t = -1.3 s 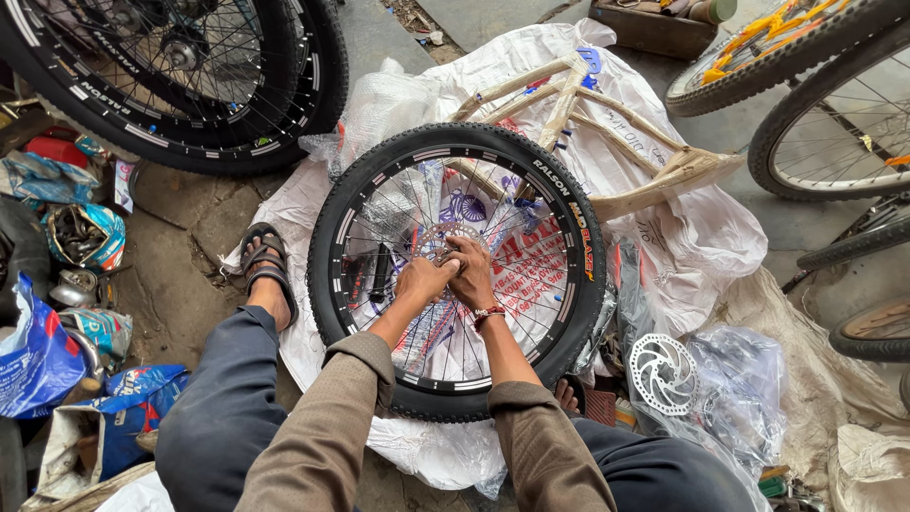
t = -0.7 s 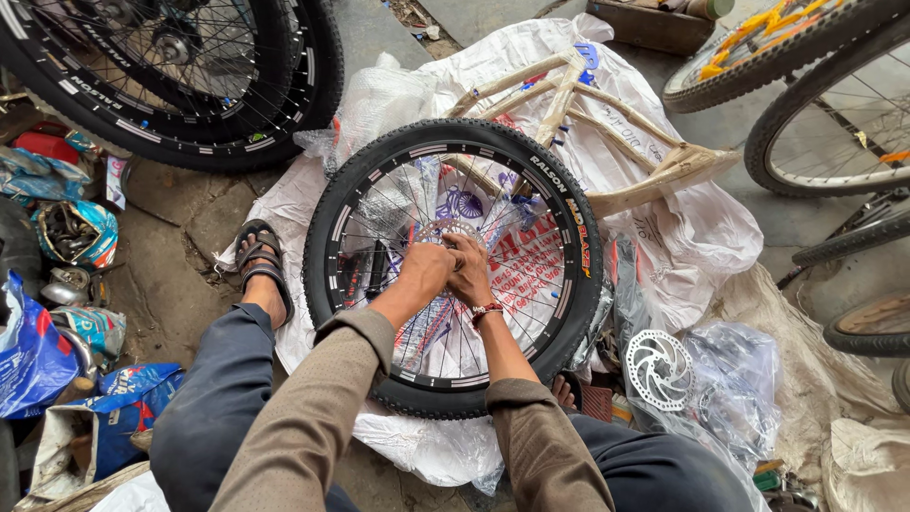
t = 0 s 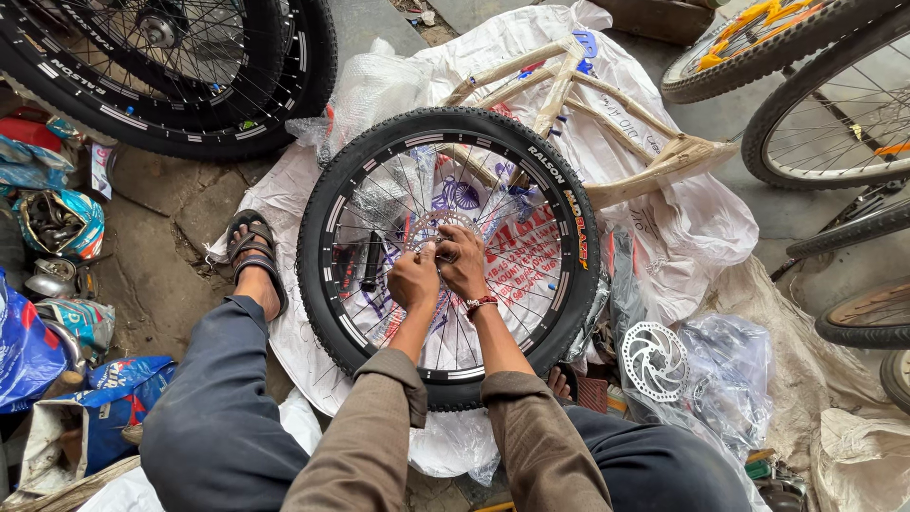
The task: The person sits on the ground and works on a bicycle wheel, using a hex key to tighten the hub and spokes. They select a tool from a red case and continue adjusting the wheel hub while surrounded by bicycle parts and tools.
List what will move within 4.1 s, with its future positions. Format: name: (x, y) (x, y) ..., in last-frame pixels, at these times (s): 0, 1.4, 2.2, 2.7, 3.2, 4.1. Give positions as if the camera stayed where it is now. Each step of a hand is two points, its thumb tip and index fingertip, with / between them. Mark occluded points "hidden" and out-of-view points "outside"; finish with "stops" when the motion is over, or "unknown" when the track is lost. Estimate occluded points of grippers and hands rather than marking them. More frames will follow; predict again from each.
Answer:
small metal hex key: (425, 250) (443, 242) (435, 265) stops
left hand: (432, 244)/(424, 264) (443, 258)/(446, 255) (424, 252)/(439, 257) (431, 250)/(448, 246) (431, 247)/(448, 242) (429, 241)/(442, 239)
right hand: (425, 246)/(428, 245) (426, 250)/(431, 227) (426, 261)/(430, 256) (431, 251)/(433, 248) (431, 247)/(429, 244) (426, 247)/(428, 229)

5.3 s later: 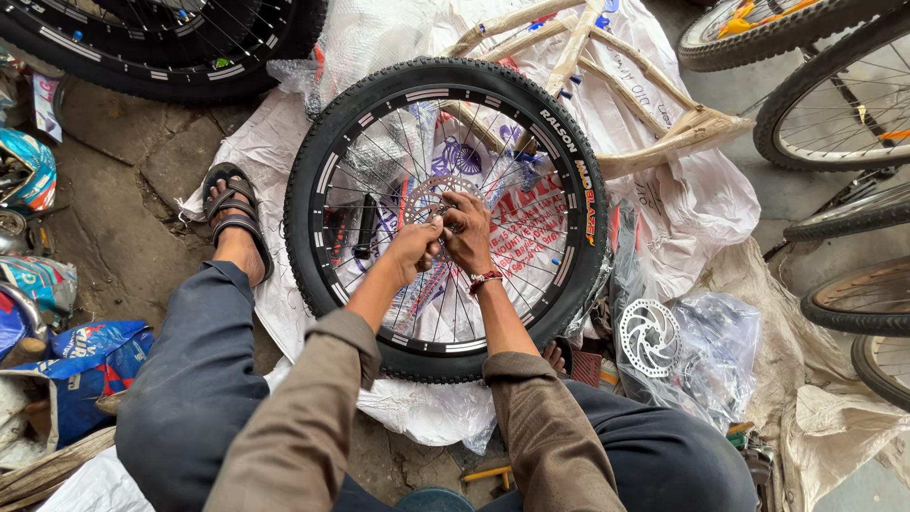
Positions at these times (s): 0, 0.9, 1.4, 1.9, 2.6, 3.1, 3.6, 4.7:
left hand: (443, 215)/(446, 231) (447, 233)/(441, 237) (445, 237)/(439, 234) (394, 239)/(372, 221) (379, 314)/(381, 272) (428, 254)/(420, 227) (455, 221)/(437, 214) (471, 224)/(471, 220)
right hand: (432, 218)/(441, 222) (436, 227)/(441, 227) (435, 229)/(442, 229) (469, 207)/(474, 191) (456, 221)/(459, 211) (457, 225)/(457, 218) (457, 221)/(458, 216) (466, 224)/(469, 217)

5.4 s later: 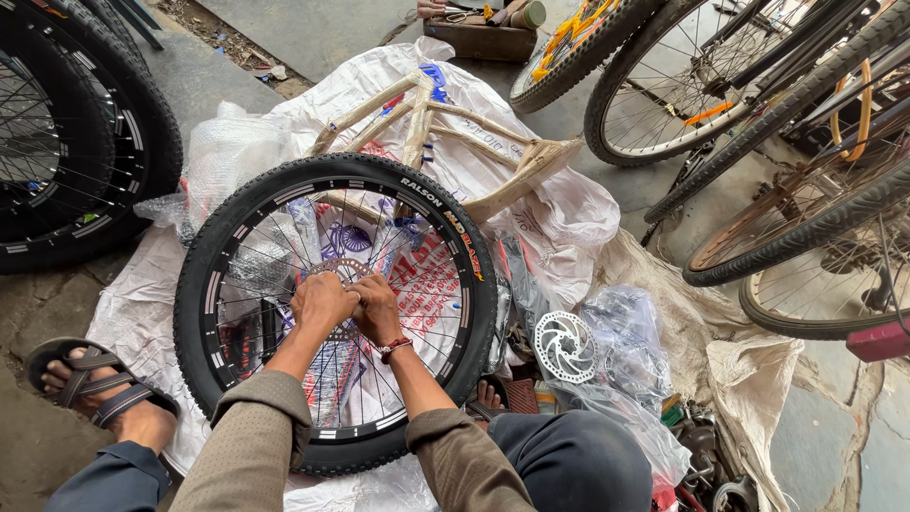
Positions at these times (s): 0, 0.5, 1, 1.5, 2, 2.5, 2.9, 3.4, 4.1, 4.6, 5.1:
left hand: (350, 295)/(334, 291) (347, 294)/(343, 284) (349, 295)/(342, 295) (359, 290)/(345, 305) (352, 294)/(344, 295) (355, 288)/(340, 291) (354, 287)/(353, 290) (359, 276)/(362, 298) (356, 294)/(350, 291) (350, 286)/(344, 287) (358, 288)/(342, 289)
right hand: (353, 294)/(345, 287) (353, 292)/(350, 288) (347, 293)/(346, 286) (350, 290)/(344, 285) (341, 294)/(342, 286) (341, 287)/(340, 279) stops

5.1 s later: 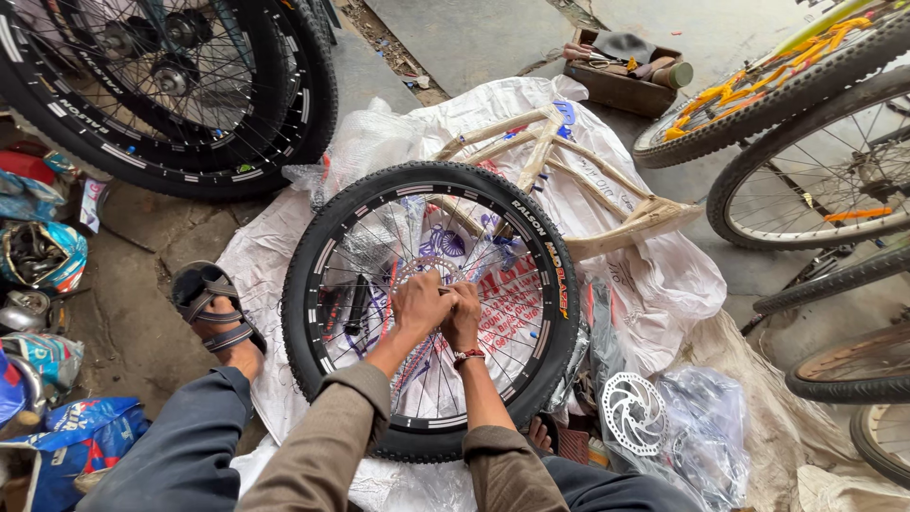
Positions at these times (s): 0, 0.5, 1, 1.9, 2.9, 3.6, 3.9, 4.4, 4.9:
small metal hex key: (444, 289) (452, 301) (454, 304) (452, 306) (427, 295) (434, 291) (430, 294) (440, 295) (435, 284)
left hand: (448, 296)/(433, 292) (450, 291)/(435, 290) (445, 301)/(443, 288) (437, 302)/(437, 296) (418, 283)/(411, 280) (423, 285)/(417, 282) (418, 285)/(409, 287) (429, 289)/(422, 292) (424, 284)/(419, 284)
right hand: (435, 290)/(437, 285) (436, 294)/(439, 286) (434, 295)/(439, 290) (434, 294)/(440, 286) (454, 290)/(437, 273) (452, 289)/(438, 274) (451, 290)/(438, 275) (436, 286)/(436, 274) (428, 286)/(430, 280)

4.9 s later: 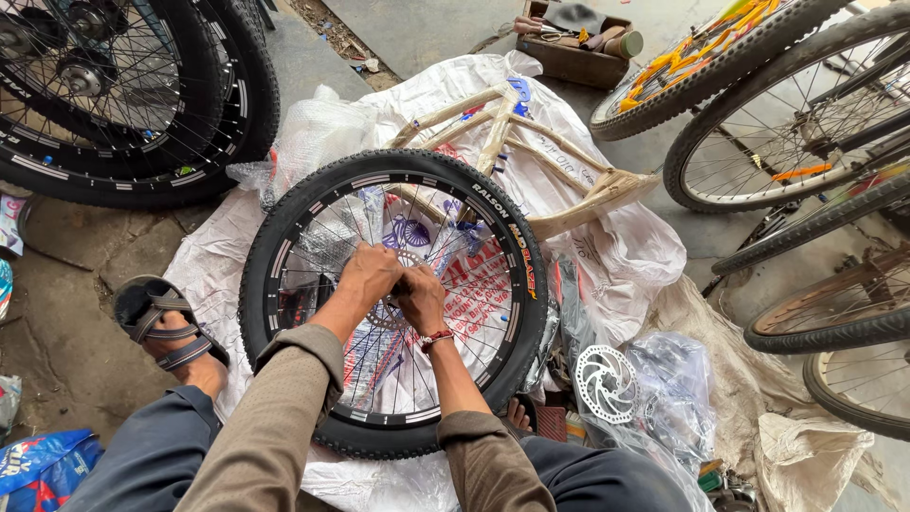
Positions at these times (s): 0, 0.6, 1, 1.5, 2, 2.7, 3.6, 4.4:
left hand: (388, 274)/(384, 275) (401, 269)/(387, 276) (405, 272)/(398, 273) (413, 275)/(394, 288) (400, 272)/(394, 273) (404, 274)/(403, 270) (413, 271)/(387, 268) (395, 278)/(393, 275)

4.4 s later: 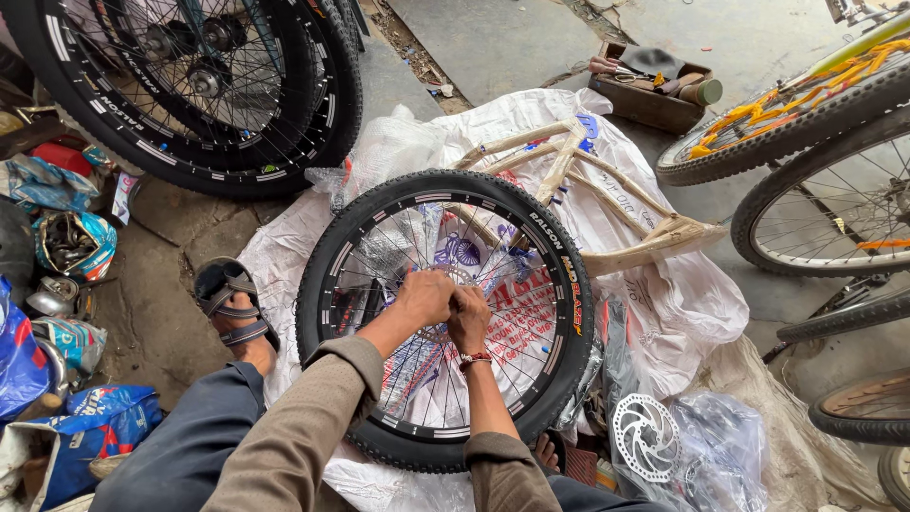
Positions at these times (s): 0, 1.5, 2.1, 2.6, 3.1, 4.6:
left hand: (441, 296)/(440, 293) (457, 286)/(444, 292) (446, 273)/(432, 277) (447, 284)/(443, 283) (448, 284)/(438, 284) (442, 289)/(440, 284)

